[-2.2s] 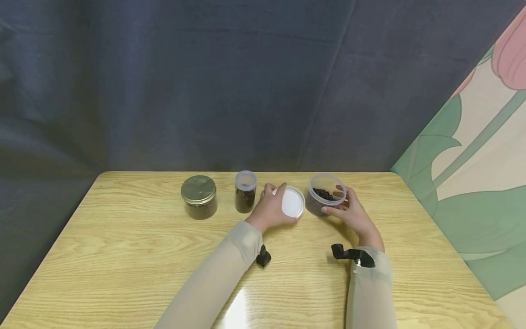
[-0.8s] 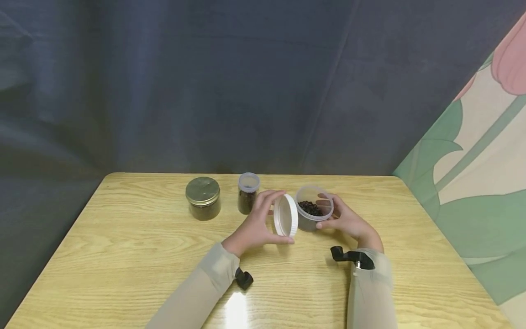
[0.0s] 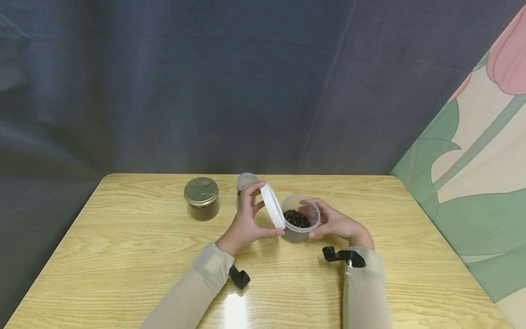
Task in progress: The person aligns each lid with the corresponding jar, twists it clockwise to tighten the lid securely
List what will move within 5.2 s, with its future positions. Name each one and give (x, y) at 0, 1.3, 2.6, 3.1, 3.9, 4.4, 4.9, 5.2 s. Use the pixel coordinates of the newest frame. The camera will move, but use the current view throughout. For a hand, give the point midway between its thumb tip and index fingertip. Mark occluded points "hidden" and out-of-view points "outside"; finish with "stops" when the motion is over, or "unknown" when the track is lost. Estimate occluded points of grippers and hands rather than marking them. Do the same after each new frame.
white round lid: (273, 207) (288, 211) (293, 214) stops
wide clear plastic jar of dark beans: (299, 220) (294, 226) stops
left hand: (279, 208) (288, 216) (291, 219) (291, 219) (290, 219) (289, 217) (288, 215) (286, 213)

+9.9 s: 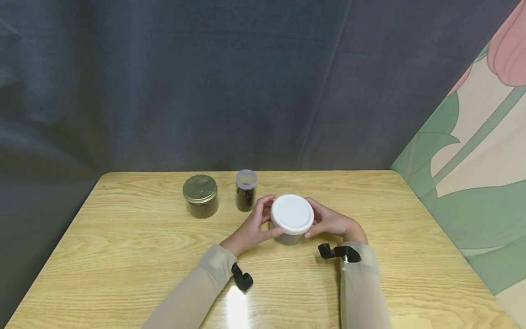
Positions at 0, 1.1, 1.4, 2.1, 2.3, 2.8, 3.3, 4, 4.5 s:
white round lid: (293, 213) (293, 213) (292, 212) (293, 212) (292, 213) (292, 212) (292, 212) (292, 205) (291, 199)
wide clear plastic jar of dark beans: (291, 224) (291, 224) (291, 223) (292, 223) (291, 224) (291, 223) (291, 223) (291, 216) (290, 210)

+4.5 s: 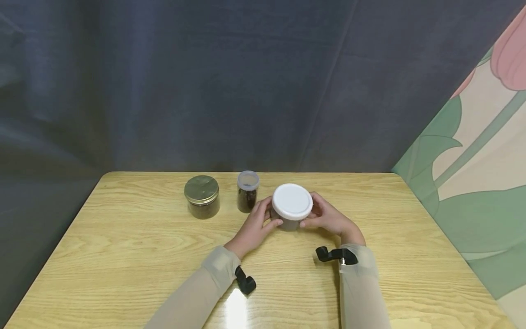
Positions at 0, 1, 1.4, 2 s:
white round lid: (293, 200) (293, 192) (293, 189) (293, 187)
wide clear plastic jar of dark beans: (291, 211) (291, 203) (291, 200) (292, 198)
left hand: (284, 208) (284, 200) stops
right hand: (305, 212) (306, 202) stops

